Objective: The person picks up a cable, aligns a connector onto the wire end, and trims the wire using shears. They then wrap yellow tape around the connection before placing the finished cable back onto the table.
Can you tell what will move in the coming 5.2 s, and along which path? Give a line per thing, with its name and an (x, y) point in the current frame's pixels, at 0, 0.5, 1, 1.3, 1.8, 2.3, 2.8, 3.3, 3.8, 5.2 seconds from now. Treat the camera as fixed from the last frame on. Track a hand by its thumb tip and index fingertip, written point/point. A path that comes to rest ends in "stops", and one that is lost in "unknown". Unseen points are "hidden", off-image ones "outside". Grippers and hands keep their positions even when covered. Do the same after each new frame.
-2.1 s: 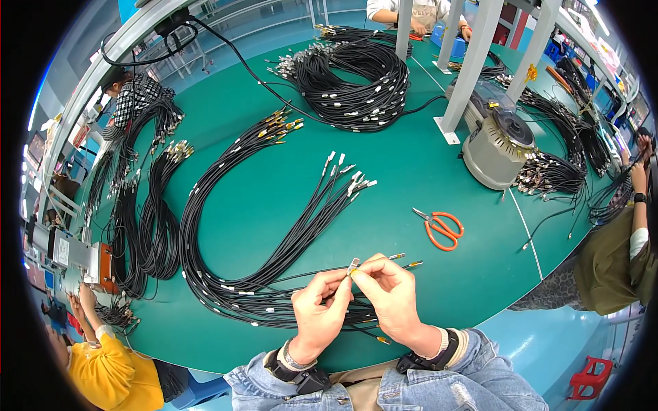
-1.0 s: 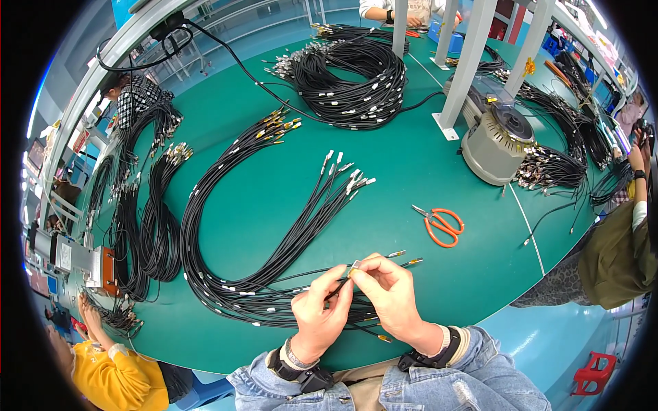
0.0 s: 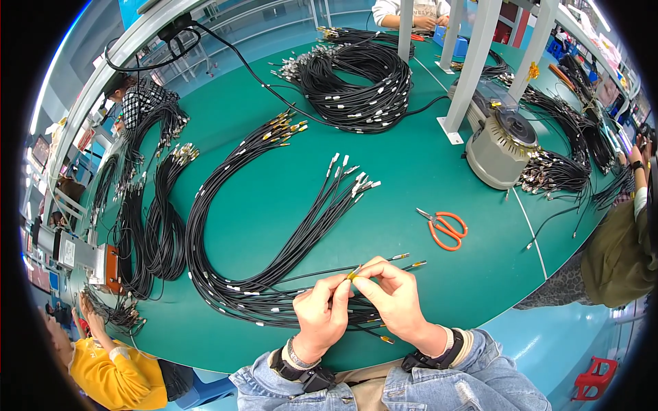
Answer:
black cable with metal connector: (350, 277) (350, 277) (349, 284) (347, 292) (354, 288) (367, 288) (376, 287) (395, 284) (403, 301) hidden
piece of yellow tape: (352, 276) (352, 276) (352, 282) (350, 292) (356, 288) (369, 287) (378, 287) hidden hidden hidden
left hand: (347, 281)/(344, 278) (347, 282)/(347, 284) (342, 284)/(350, 296) (340, 290)/(350, 308) (350, 290)/(356, 301) (369, 292)/(371, 282) (373, 292)/(374, 288) (366, 279)/(363, 268) (329, 239)/(323, 239) (355, 282)/(350, 271)
right hand: (357, 283)/(356, 282) (358, 281)/(356, 280) (356, 286)/(355, 282) (353, 292)/(347, 287) (368, 275)/(355, 275) (377, 291)/(372, 283) (385, 291)/(380, 284) (408, 291)/(401, 282) (425, 264)/(419, 257) (395, 265)/(390, 262)

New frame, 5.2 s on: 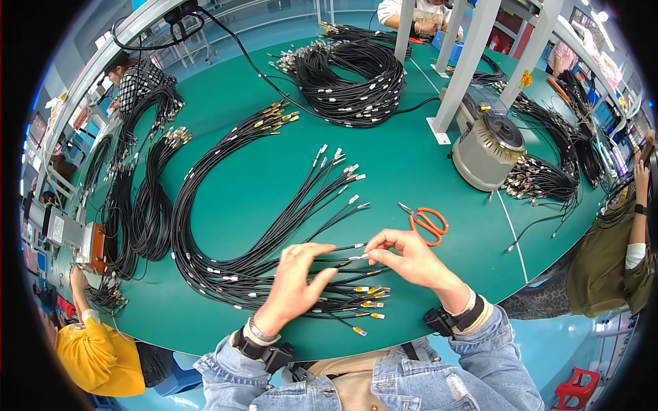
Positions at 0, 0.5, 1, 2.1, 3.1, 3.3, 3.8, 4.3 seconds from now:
piece of yellow tape: hidden hidden hidden (525, 155) (459, 196) (355, 260) (349, 261) (350, 262)
left hand: (332, 269)/(328, 258) (341, 269)/(336, 266) (356, 264)/(353, 256) (342, 265)/(338, 263) (343, 265)/(337, 262) (347, 268)/(341, 264) stops
right hand: (373, 255)/(368, 252) (369, 255)/(366, 244) (371, 250)/(367, 238) (528, 157)/(524, 157) (458, 202)/(458, 205) (363, 266)/(364, 266) (353, 268)/(355, 266) (353, 268)/(356, 266)

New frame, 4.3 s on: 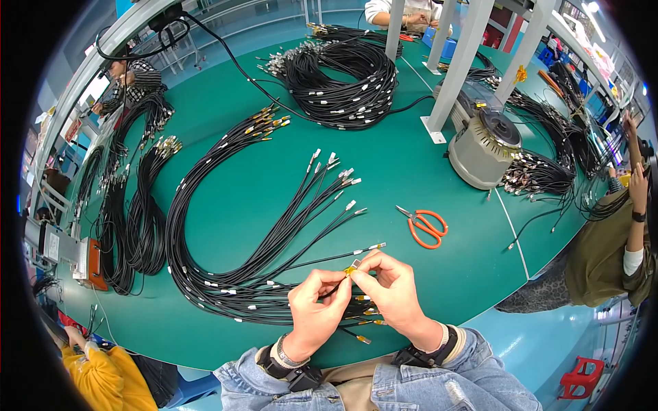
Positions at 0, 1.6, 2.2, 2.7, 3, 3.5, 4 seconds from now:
left hand: (348, 281)/(341, 278) (347, 282)/(343, 271) (342, 281)/(338, 275) (339, 276)/(341, 278) (339, 278)/(341, 280) (337, 279)/(344, 288) (341, 280)/(348, 292)

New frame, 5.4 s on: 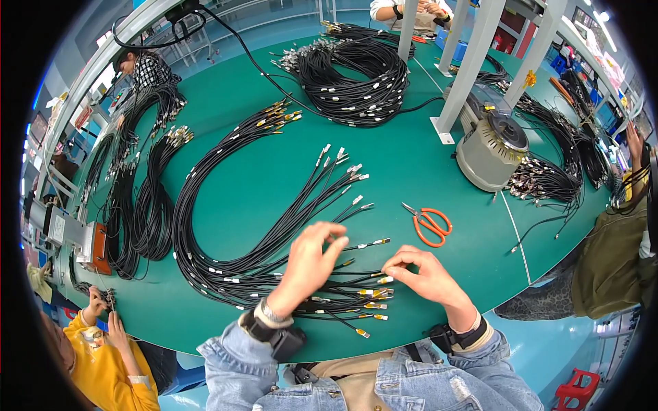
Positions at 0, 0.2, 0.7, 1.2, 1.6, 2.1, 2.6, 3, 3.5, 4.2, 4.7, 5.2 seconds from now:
black cable with metal connector: (356, 201) (352, 201) (358, 229) (363, 246) (361, 238) (357, 254) (359, 260) (360, 261) (359, 261) (360, 261) (357, 262) (355, 263)
piece of yellow tape: hidden hidden hidden (521, 152) (523, 151) (361, 258) (377, 260) (361, 264) (359, 263) (360, 263) (357, 264) (355, 265)
left hand: (346, 244)/(341, 236) (342, 212)/(337, 205) (347, 238)/(345, 237) (350, 256)/(347, 251) (354, 250)/(350, 247) (352, 263)/(349, 260) (352, 269)/(349, 266) (354, 272)/(349, 269) (353, 273)/(347, 271) (353, 273)/(351, 268) (350, 272)/(351, 258) (351, 275)/(349, 260)
right hand: (390, 271)/(388, 269) (403, 260)/(399, 257) (536, 167)/(532, 163) (525, 150)/(524, 156) (527, 152)/(525, 155) (365, 266)/(367, 264) (378, 270)/(381, 265) (365, 272)/(365, 269) (362, 270)/(363, 269) (362, 269)/(364, 269) (362, 270)/(359, 268) (362, 269)/(357, 268)

